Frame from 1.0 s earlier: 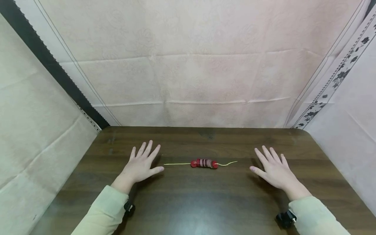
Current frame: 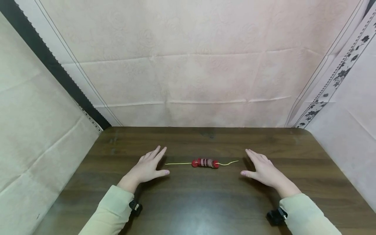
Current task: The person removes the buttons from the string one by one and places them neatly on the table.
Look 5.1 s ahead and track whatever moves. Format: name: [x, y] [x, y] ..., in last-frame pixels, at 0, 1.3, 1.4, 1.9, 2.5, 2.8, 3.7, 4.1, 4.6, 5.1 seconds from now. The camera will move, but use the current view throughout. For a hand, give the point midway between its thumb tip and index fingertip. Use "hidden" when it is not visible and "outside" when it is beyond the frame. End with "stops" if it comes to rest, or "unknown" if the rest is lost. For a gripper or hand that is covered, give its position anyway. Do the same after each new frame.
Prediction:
left hand: [166, 159] [174, 159] [175, 159] [178, 158] [183, 158] [186, 158] [193, 160] [195, 162] stops
right hand: [242, 161] [228, 161] [227, 161] [222, 161] [217, 161] [215, 161] [210, 163] [208, 163] stops

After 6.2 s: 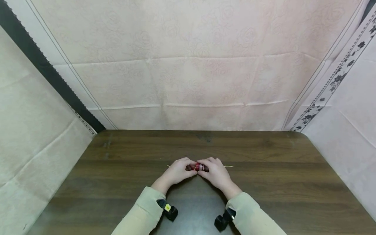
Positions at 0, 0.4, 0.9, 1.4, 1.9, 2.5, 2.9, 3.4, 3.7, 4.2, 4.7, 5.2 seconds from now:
yellow string threaded with buttons: [203, 168] [203, 167] [204, 168] [206, 169] [207, 168] [210, 167] [211, 167] stops
red button: [193, 167] [192, 167] [191, 166] [187, 168] [184, 168] [179, 166] [174, 165] [167, 163] [163, 162] [150, 159] [139, 160] [138, 161]
red button: hidden hidden [199, 168] [200, 168] [202, 167] [204, 167] [205, 166] stops
left hand: [196, 169] [196, 169] [195, 166] [191, 167] [187, 167] [182, 166] [177, 166] [168, 165] [163, 164] [149, 160] [138, 161] [136, 161]
right hand: [196, 167] [195, 168] [197, 169] [198, 169] [200, 168] [202, 168] [203, 167] stops

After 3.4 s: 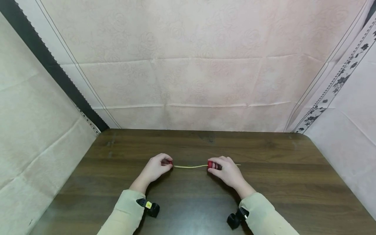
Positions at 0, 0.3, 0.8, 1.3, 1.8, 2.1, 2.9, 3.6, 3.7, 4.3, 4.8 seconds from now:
red button: [170, 163] [165, 161] [153, 158] [142, 159] stops
left hand: [171, 164] [165, 163] [152, 159] [141, 160] [139, 160] [140, 160] [153, 156] [173, 159] [175, 160] [188, 163] [195, 164]

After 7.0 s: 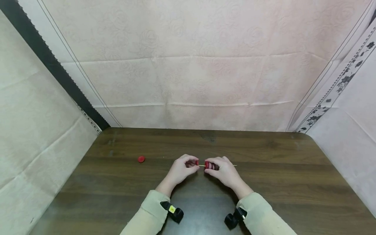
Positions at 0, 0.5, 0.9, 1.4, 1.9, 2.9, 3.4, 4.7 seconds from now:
red button: [197, 163] [189, 161] [181, 159] [171, 158] [161, 156] [151, 159] [150, 160] hidden
left hand: [197, 164] [189, 161] [181, 161] [171, 159] [160, 157] [150, 160] [149, 161] [170, 158]

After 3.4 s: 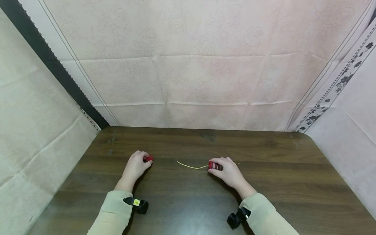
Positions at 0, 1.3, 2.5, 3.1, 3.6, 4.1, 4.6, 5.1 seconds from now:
red button: [210, 165] [209, 166] [207, 166] [207, 166] [207, 166] [205, 170] [203, 171] [205, 169]
left hand: [149, 160] [170, 157] [196, 164] [202, 166] [206, 168] [202, 167] [200, 168] [204, 167]

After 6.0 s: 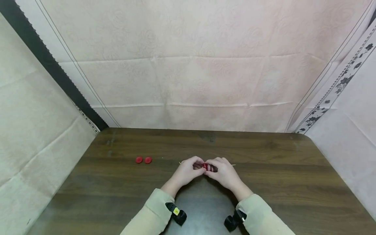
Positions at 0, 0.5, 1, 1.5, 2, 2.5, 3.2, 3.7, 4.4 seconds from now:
red button: [204, 166] [195, 164] [184, 162] [172, 161] [161, 160] [158, 160] stops
left hand: [204, 167] [197, 165] [185, 162] [173, 162] [162, 160] [159, 162] [160, 158] [187, 163] [202, 167]

